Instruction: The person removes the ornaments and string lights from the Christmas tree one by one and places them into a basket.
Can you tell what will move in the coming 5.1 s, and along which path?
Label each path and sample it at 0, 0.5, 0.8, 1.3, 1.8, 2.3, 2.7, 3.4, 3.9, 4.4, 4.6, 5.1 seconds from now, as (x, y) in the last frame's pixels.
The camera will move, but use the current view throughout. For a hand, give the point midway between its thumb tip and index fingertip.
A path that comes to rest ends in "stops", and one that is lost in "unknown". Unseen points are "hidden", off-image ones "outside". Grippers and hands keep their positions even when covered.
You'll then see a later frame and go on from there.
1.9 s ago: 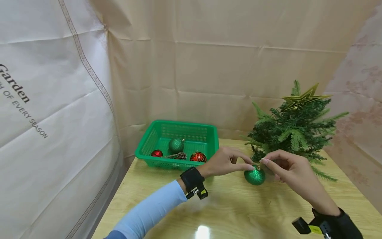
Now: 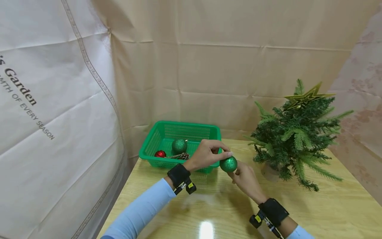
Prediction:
green glitter ball ornament: (229, 163) (229, 162) (227, 159) (221, 157) (213, 156) (208, 156) (203, 154) (195, 153) (188, 153) (185, 153) (184, 152) (180, 151)
left hand: (231, 155) (231, 152) (228, 150) (223, 148) (214, 147) (209, 146) (204, 145) (197, 145) (190, 144) (186, 145) (185, 144) (181, 144)
right hand: (227, 168) (219, 164) (218, 163) stops

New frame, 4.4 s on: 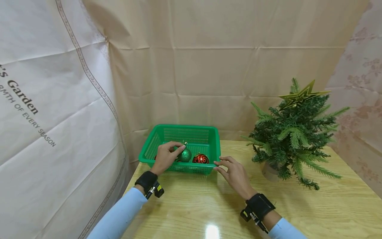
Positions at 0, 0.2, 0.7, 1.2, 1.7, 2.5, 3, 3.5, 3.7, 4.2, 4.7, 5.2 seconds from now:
green glitter ball ornament: (184, 155) (184, 155) (180, 154) (177, 154) (173, 151) (168, 154) (167, 154) (168, 155) (167, 155) (173, 150) stops
left hand: (185, 147) (184, 147) (180, 146) (176, 147) (172, 145) (167, 147) (164, 148) (165, 148) (165, 148) (166, 149) (195, 154) (239, 136)
right hand: (215, 167) (215, 167) (215, 166) (215, 167) (215, 167) (216, 167) (215, 166) (215, 166) (215, 166) (215, 166) (223, 169) (276, 138)

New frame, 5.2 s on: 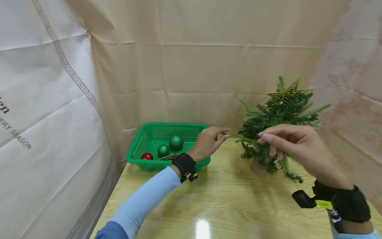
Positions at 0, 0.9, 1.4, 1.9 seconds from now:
gold star tree topper: (289, 94) (290, 96) (288, 95) (294, 88)
right hand: (265, 136) (313, 89) (312, 89) (320, 83)

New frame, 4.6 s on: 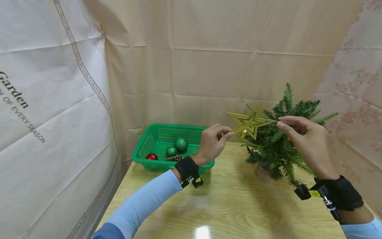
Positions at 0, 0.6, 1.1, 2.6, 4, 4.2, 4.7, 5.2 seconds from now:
gold star tree topper: (251, 123) (227, 121) (221, 123) (209, 131) (200, 137) stops
left hand: (233, 133) (214, 134) (208, 135) (199, 141) (191, 147) (190, 148) (190, 150) (193, 150)
right hand: (281, 123) (225, 164) (208, 169) stops

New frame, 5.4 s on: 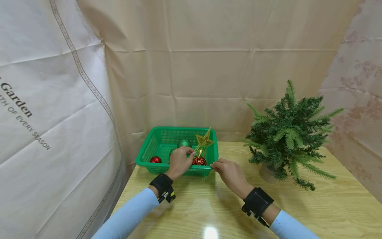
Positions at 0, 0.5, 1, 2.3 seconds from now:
gold star tree topper: (204, 141) (206, 143) (204, 141) (194, 141)
left hand: (196, 153) (199, 154) (196, 152) (187, 151)

